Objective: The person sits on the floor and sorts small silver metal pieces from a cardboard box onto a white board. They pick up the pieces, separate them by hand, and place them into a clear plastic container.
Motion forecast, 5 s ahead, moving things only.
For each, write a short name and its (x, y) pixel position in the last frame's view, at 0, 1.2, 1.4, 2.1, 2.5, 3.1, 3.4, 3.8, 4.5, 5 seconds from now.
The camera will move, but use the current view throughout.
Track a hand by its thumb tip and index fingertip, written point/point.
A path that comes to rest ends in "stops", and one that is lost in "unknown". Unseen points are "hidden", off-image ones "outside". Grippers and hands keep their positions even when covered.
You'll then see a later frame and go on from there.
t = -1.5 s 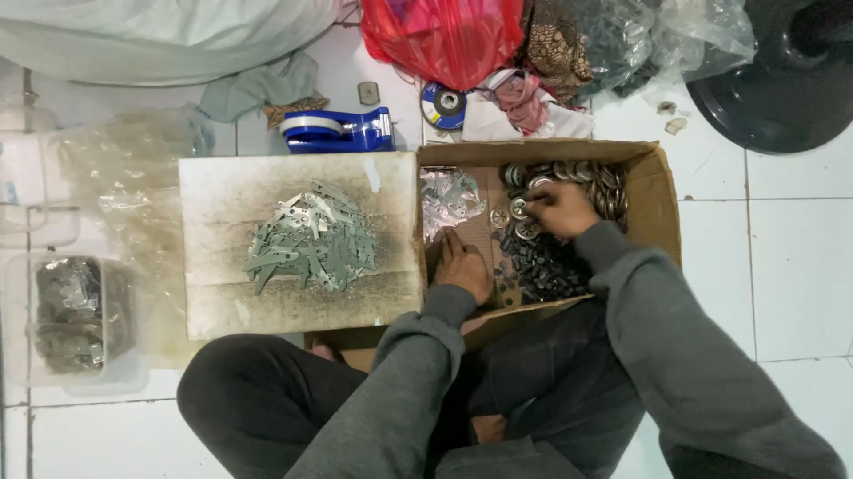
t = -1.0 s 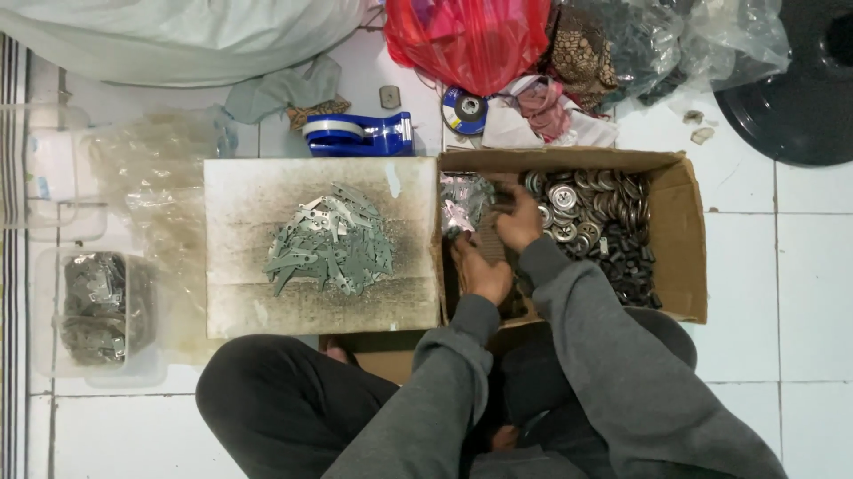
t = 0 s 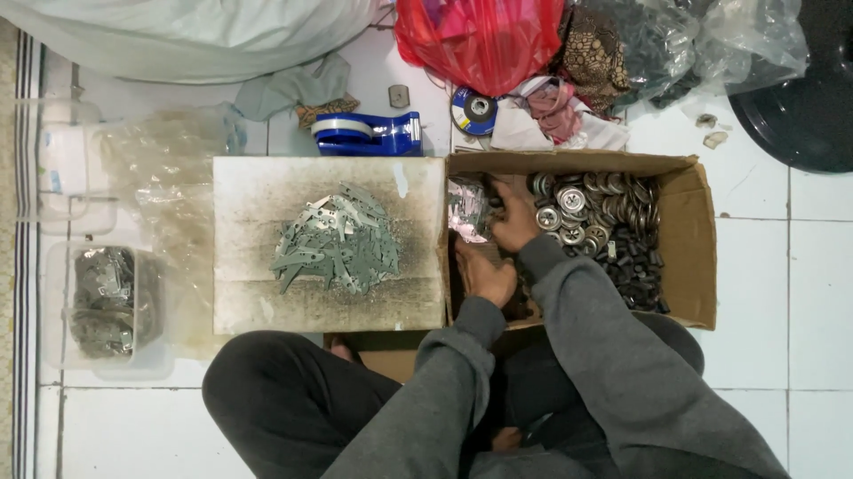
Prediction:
small clear plastic bag: hidden hidden hidden hidden hidden hidden hidden (213, 278) (169, 288) (160, 312)
left hand: (508, 263)/(463, 240) (329, 271)/(314, 193) (329, 251)/(320, 192) (328, 244)/(325, 204) (279, 267)/(238, 199) (136, 290)/(132, 285) (190, 290)/(168, 285) (206, 286)/(203, 287) (153, 289)/(149, 282) (134, 319)/(61, 310)
right hand: (492, 221)/(494, 174) (307, 283)/(302, 203) (314, 267)/(312, 204) (307, 260)/(311, 223) (365, 223)/(362, 184) (222, 228)/(213, 218) (179, 255)/(156, 250) (205, 268)/(179, 247) (146, 245)/(127, 221) (153, 273)/(185, 230)

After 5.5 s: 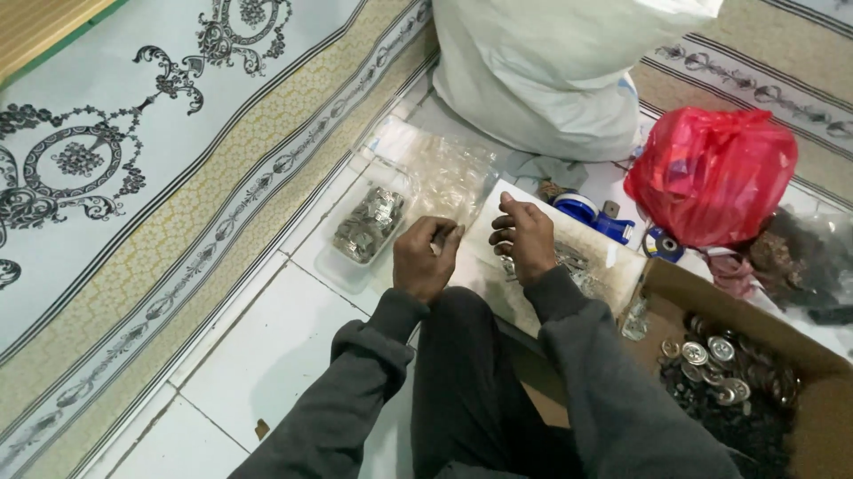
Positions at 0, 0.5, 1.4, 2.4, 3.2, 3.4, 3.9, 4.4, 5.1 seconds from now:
pile of flat silver metal pieces: (557, 266) (557, 266) (557, 266) (557, 266) (539, 273) (539, 276) (545, 280) stops
small clear plastic bag: (460, 253) (531, 285) (555, 288) (547, 263) (540, 256) (538, 251) (545, 246) (538, 248) (530, 247)
left hand: (463, 227)/(456, 228) (557, 293)/(543, 269) (555, 273)/(546, 277) (531, 248)/(525, 232) (526, 248)/(538, 243) (530, 247)/(536, 238) (536, 235)/(543, 229) (532, 233)/(540, 224) (521, 229)/(531, 218)
right hand: (503, 193)/(500, 207) (545, 255)/(539, 255) (572, 280)/(566, 276) (561, 260)/(562, 259) (529, 270)/(545, 233) (522, 270)/(530, 240) (526, 259)/(537, 246) (532, 262)/(542, 254) (571, 238)/(565, 251)

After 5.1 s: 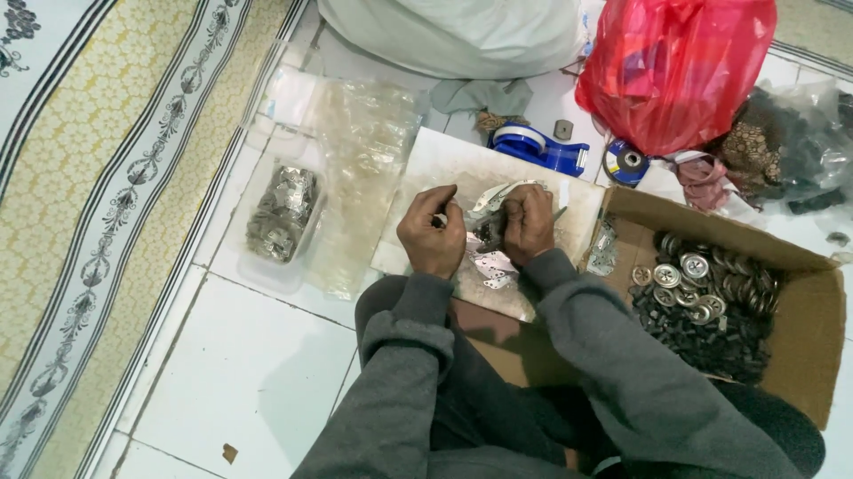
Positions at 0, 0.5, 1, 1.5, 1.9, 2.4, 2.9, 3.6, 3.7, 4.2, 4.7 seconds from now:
pile of flat silver metal pieces: (498, 237) (501, 240) (500, 241) (501, 243) (506, 247) (506, 246) (504, 246) (494, 234) (496, 234) (502, 238) (492, 254)
small clear plastic bag: (461, 224) (417, 227) (413, 223) (414, 230) (413, 235) (410, 234) (411, 234) (412, 232) (411, 231) (416, 226) (435, 222)
left hand: (447, 203)/(455, 188) (464, 209)/(472, 193) (474, 215)/(476, 195) (479, 218)/(480, 196) (490, 225)/(492, 203) (486, 226)/(489, 203) (487, 226)/(488, 204) (487, 227)/(491, 204) (489, 227)/(490, 204) (489, 218)/(486, 198) (411, 182)/(399, 166)
right hand: (511, 198)/(508, 212) (549, 182)/(536, 195) (518, 179)/(520, 194) (495, 196)/(502, 201) (491, 216)/(486, 205) (507, 197)/(503, 189) (507, 209)/(503, 197) (524, 181)/(533, 169) (526, 187)/(533, 180) (519, 206)/(522, 190) (472, 183)/(470, 172)

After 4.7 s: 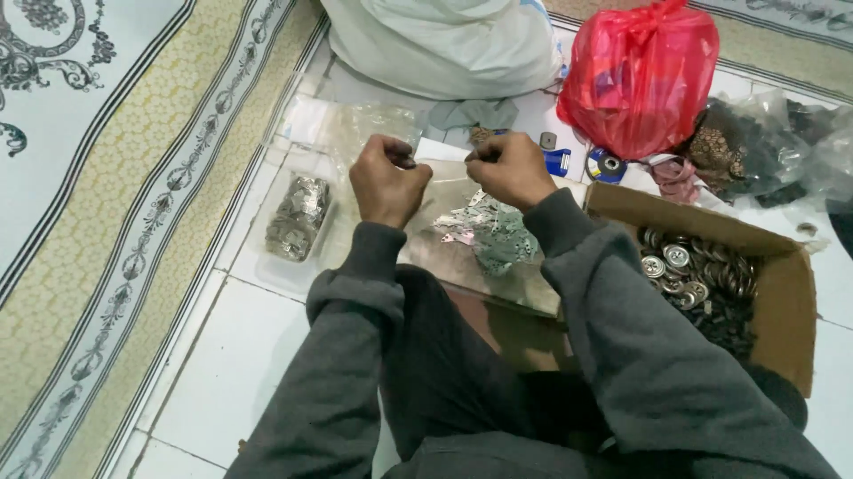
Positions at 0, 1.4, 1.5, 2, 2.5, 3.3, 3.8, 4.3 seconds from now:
pile of flat silver metal pieces: (490, 230) (493, 231) (501, 235) (507, 236) (503, 240) (514, 237) stops
small clear plastic bag: (440, 202) (484, 192) (477, 198) (442, 200) stops
left hand: (418, 167)/(408, 153) (476, 165)/(476, 168) (489, 175)/(484, 171) (516, 175)/(514, 174) (510, 176)/(504, 175) (511, 180)/(508, 178) (515, 182)/(511, 181) (521, 193)/(512, 176)
right hand: (470, 168)/(468, 160) (474, 237)/(494, 187) (477, 231)/(497, 192) (506, 203)/(509, 207) (496, 203)/(511, 206) (537, 160)/(537, 181) (551, 158)/(547, 180) (618, 136)/(582, 158)

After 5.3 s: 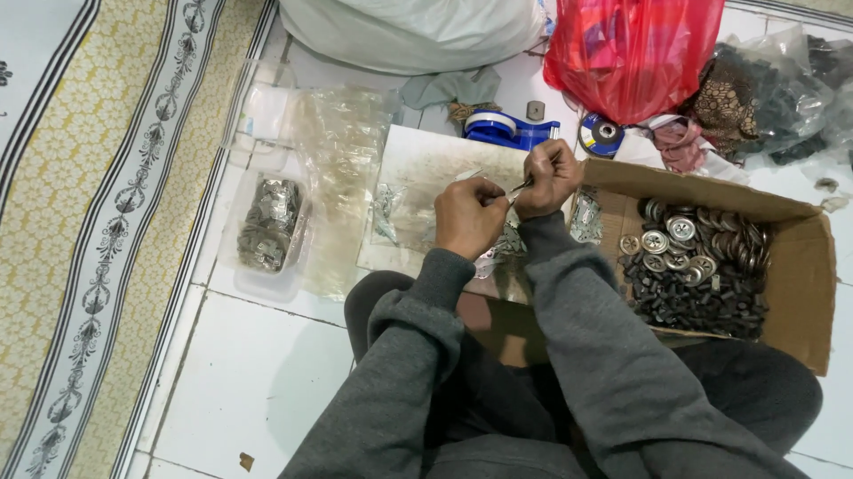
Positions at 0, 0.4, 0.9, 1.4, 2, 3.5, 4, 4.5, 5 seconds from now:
left hand: (500, 201)/(501, 191) (494, 202)/(493, 200) (496, 210)/(489, 195) (488, 209)/(475, 198) (486, 206)/(473, 197) (486, 202)/(476, 185) (479, 199)/(468, 184) stops
right hand: (537, 146)/(533, 171) (541, 162)/(522, 193) (529, 159)/(526, 193) (535, 165)/(513, 175) (511, 227)/(497, 174) (487, 211)/(481, 192) (489, 216)/(477, 205) (487, 214)/(477, 195) (533, 151)/(522, 154)

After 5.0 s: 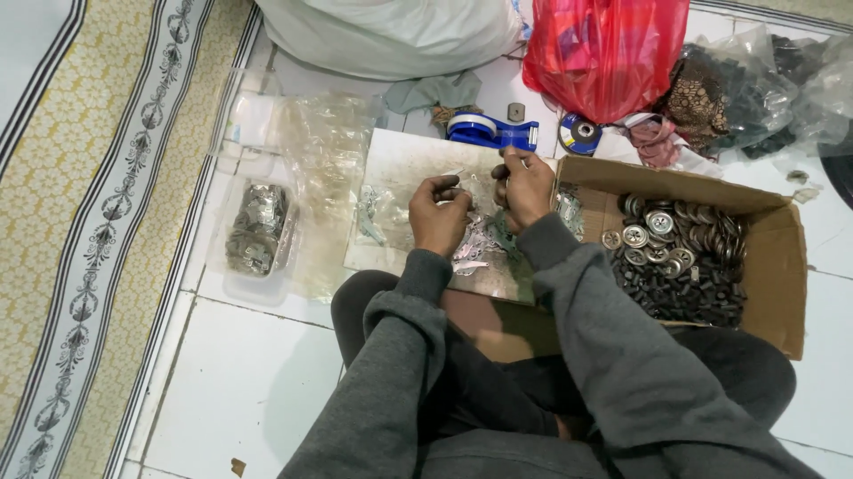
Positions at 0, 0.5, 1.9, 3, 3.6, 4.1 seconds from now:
pile of flat silver metal pieces: (484, 237) (484, 237) (484, 237) (484, 237) (451, 223) (448, 216)
small clear plastic bag: (391, 216) (394, 215) (377, 210) (367, 159) (389, 202) (414, 198)
left hand: (464, 195)/(455, 181) (469, 202)/(462, 188) (374, 171)/(318, 158) (339, 164)/(344, 174) (391, 163)/(396, 176) (406, 163)/(409, 172)
right hand: (512, 149)/(502, 153) (521, 157)/(507, 152) (385, 166)/(387, 167) (387, 144)/(390, 127) (431, 276)/(489, 193) (451, 207)/(459, 182)

